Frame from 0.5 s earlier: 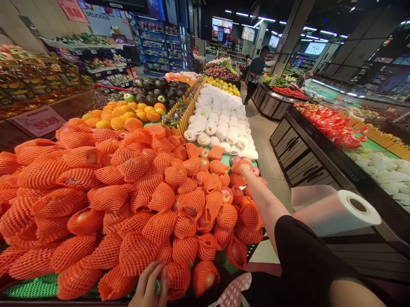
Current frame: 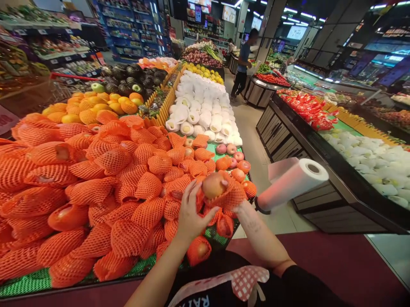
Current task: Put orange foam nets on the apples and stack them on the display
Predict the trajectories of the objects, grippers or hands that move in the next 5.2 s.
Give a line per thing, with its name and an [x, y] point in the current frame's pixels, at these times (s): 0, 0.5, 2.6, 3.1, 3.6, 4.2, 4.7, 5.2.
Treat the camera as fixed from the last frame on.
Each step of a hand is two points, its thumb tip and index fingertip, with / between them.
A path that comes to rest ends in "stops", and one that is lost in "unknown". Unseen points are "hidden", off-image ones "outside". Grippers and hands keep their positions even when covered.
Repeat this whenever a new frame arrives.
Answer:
red apple: [215, 185] [201, 212] [218, 224] [217, 144] [219, 149] [220, 153] stops
orange foam net: [228, 194] [204, 214] [217, 224] [217, 143] [219, 148] [220, 153] stops
orange foam net: [201, 142] [201, 142] [201, 142] [201, 142] [191, 147] [176, 155] [205, 213] [211, 231]
left hand: [215, 204]/[202, 183] [195, 207]/[189, 196] [207, 208]/[205, 216] [161, 222]/[163, 219] [146, 224]/[139, 223] [171, 217]/[163, 215] [189, 226]/[192, 232] [221, 248]/[220, 259]
right hand: [219, 176]/[209, 187] [228, 287]/[206, 257] unknown

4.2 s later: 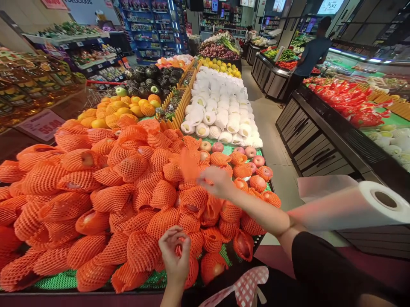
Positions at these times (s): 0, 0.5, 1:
orange foam net: [191, 165] [223, 236] [230, 262]
left hand: [185, 237]/[177, 234] [204, 251]/[208, 257] [242, 286]/[241, 299]
right hand: [201, 179]/[199, 182] [241, 234]/[240, 234] [238, 264]/[244, 276]

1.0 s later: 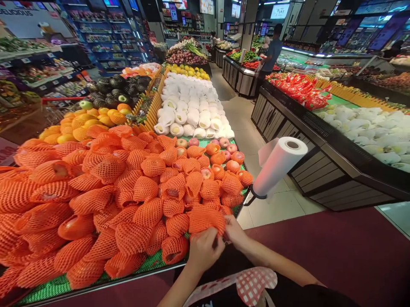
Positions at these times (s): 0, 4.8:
left hand: [216, 233]/[216, 242] [193, 220]/[194, 209]
right hand: [214, 222]/[220, 230] [207, 249]/[206, 251]

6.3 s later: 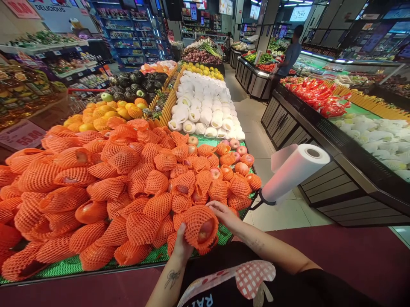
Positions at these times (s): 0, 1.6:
orange foam net: [199, 228] [207, 139]
red apple: [202, 229] [207, 140]
left hand: [182, 221]/[197, 216] [171, 220]/[177, 214]
right hand: [209, 207]/[206, 210] [203, 142]/[211, 136]

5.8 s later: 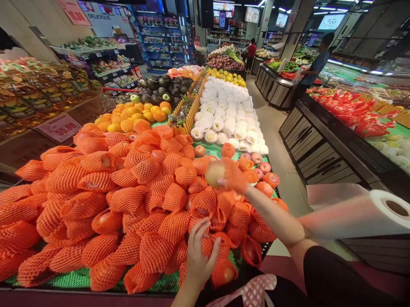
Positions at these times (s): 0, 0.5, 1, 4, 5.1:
yellowish apple: hidden [235, 257] [235, 254] [226, 271] hidden
orange foam net: hidden [255, 274] [265, 276] [228, 271] hidden
left hand: [213, 237]/[210, 225] [243, 274]/[235, 243] [239, 265]/[223, 235] [228, 289]/[218, 256] unknown

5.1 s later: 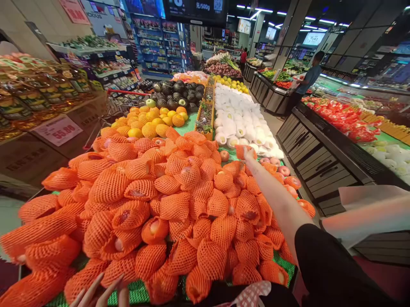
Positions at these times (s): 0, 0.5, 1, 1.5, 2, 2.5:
orange foam net: hidden hidden [191, 147] [222, 238] [229, 237] [229, 233]

